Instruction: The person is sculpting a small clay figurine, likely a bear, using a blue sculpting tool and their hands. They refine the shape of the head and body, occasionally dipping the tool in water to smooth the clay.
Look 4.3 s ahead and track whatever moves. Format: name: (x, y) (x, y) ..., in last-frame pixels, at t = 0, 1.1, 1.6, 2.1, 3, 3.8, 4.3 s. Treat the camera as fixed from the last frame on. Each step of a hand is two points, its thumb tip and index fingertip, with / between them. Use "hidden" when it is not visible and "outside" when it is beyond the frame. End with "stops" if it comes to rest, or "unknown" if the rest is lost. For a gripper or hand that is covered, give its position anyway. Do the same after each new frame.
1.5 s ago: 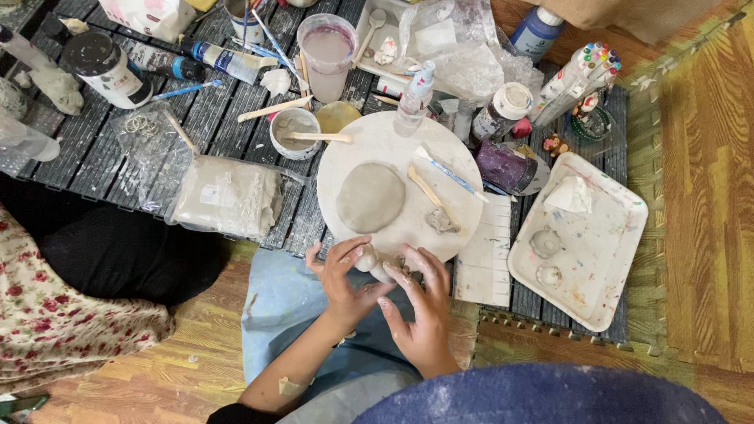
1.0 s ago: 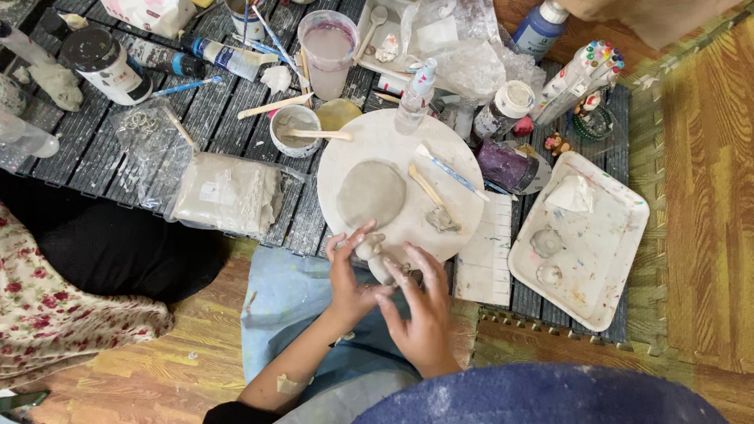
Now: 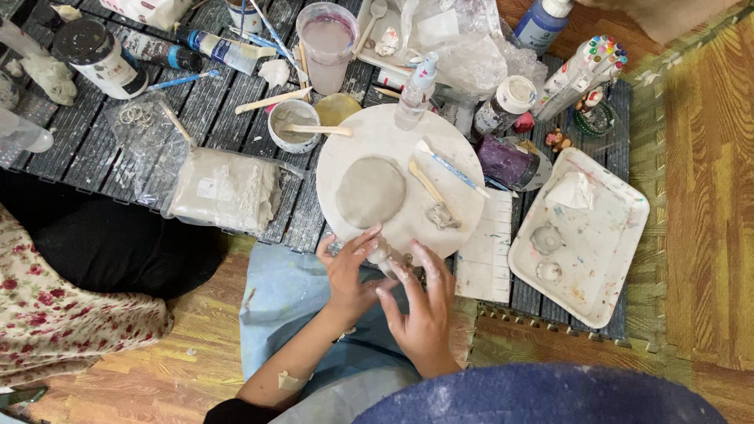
left hand: (400, 272)/(373, 244) (395, 285)/(381, 238) (378, 254)/(376, 231) (378, 249)/(373, 241) (371, 252)/(368, 220) (392, 311)/(375, 230) (392, 287)/(376, 234)
right hand: (381, 288)/(392, 260) (398, 274)/(405, 238) (393, 262)/(404, 233) (392, 264)/(403, 235) (399, 264)/(409, 234) (398, 264)/(403, 237) (399, 267)/(406, 254)

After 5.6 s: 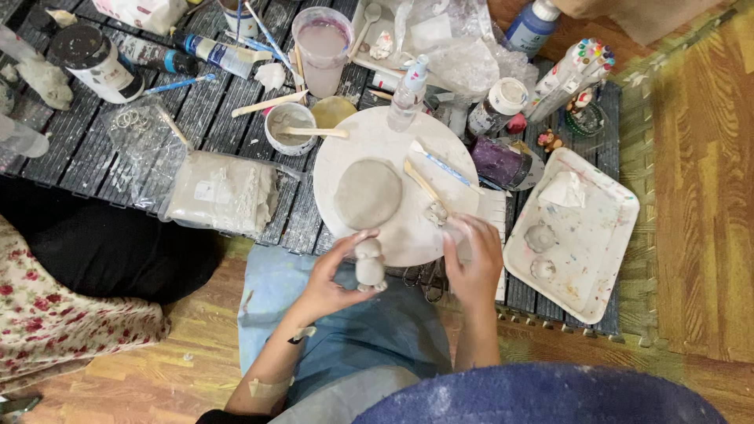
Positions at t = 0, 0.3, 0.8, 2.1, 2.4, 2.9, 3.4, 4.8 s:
small gray clay figurine: (370, 264) (358, 262) (357, 258) (380, 282) (385, 286) (387, 287) (386, 283) (380, 251)
blue-handled sculpting tool: (448, 167) (448, 167) (448, 167) (448, 167) (448, 167) (448, 167) (448, 167) (462, 282)
wooden modeling tool: (422, 183) (422, 183) (422, 183) (463, 272) (453, 286) (450, 291) (482, 291) (438, 192)
left hand: (378, 290)/(367, 231) (370, 287)/(353, 232) (368, 285)/(353, 227) (382, 315)/(388, 248) (388, 320)/(393, 252) (390, 319)/(393, 253) (390, 317)/(392, 251) (397, 281)/(375, 218)
right hand: (445, 238)/(452, 223) (439, 233)/(453, 213) (447, 194)/(461, 173) (445, 271)/(439, 266) (419, 277)/(420, 274) (414, 280)/(415, 276) (438, 266)/(436, 266) (435, 228)/(431, 222)

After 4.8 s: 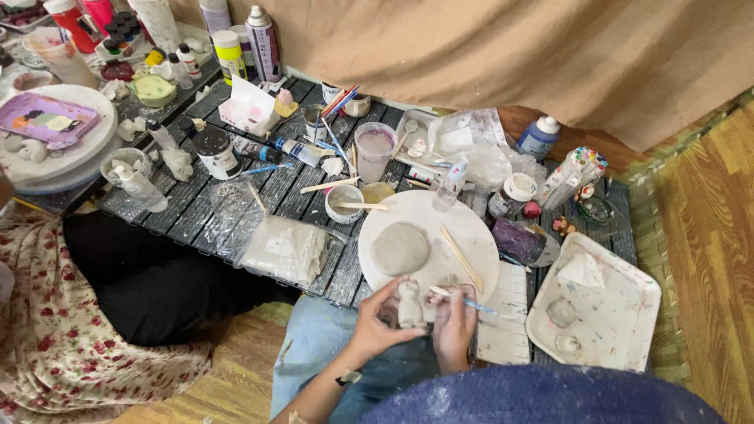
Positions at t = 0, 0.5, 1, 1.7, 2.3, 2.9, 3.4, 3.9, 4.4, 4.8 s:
small gray clay figurine: (409, 305) (416, 301) (411, 306) (422, 312) stops
blue-handled sculpting tool: (472, 304) (477, 309) (497, 308) (478, 312) (481, 323) (477, 324) (477, 327) (480, 327) (483, 328) (488, 337)
left hand: (422, 333)/(407, 277) (428, 323)/(408, 271) (425, 329)/(406, 278) (433, 338)/(419, 283) (430, 337)/(417, 287) (429, 338)/(420, 286) (429, 339)/(420, 287) (430, 338)/(420, 287) (431, 338)/(421, 288) (433, 345)/(419, 290)
right hand: (457, 291)/(453, 286) (461, 296)/(461, 290) (474, 301)/(471, 294) (442, 312)/(444, 311) (441, 315)/(444, 317) (438, 314)/(442, 316) (438, 315)/(442, 315) (443, 316)/(445, 316) (444, 314)/(447, 315) (447, 321)/(453, 323)

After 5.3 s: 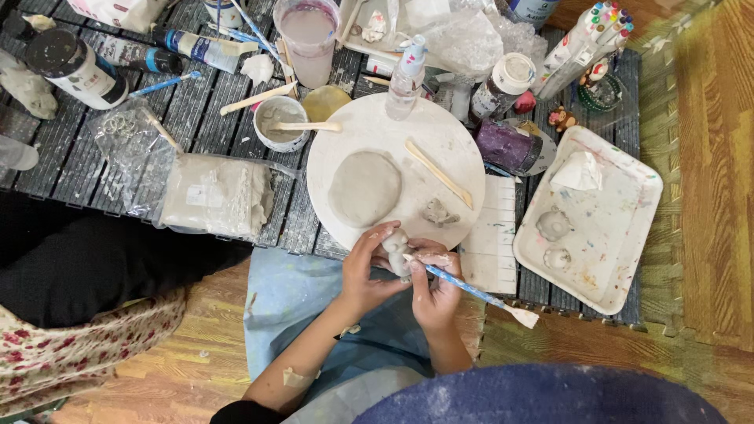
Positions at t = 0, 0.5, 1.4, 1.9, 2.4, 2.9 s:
small gray clay figurine: (397, 253) (399, 253) (391, 251) (373, 252) (367, 255) (366, 253)
blue-handled sculpting tool: (469, 289) (468, 288) (515, 274) (474, 209) (435, 207) (435, 207)
wooden modeling tool: (439, 173) (439, 173) (439, 173) (439, 173) (434, 181) (478, 176)
left hand: (414, 273)/(391, 226) (414, 273)/(394, 227) (410, 278)/(379, 221) (384, 285)/(368, 218) (377, 283)/(364, 223) (377, 285)/(363, 222)
right hand: (414, 260)/(422, 259) (414, 259)/(422, 258) (467, 242)/(466, 239) (467, 245)/(469, 234) (455, 185)/(466, 180) (469, 207)/(470, 189)

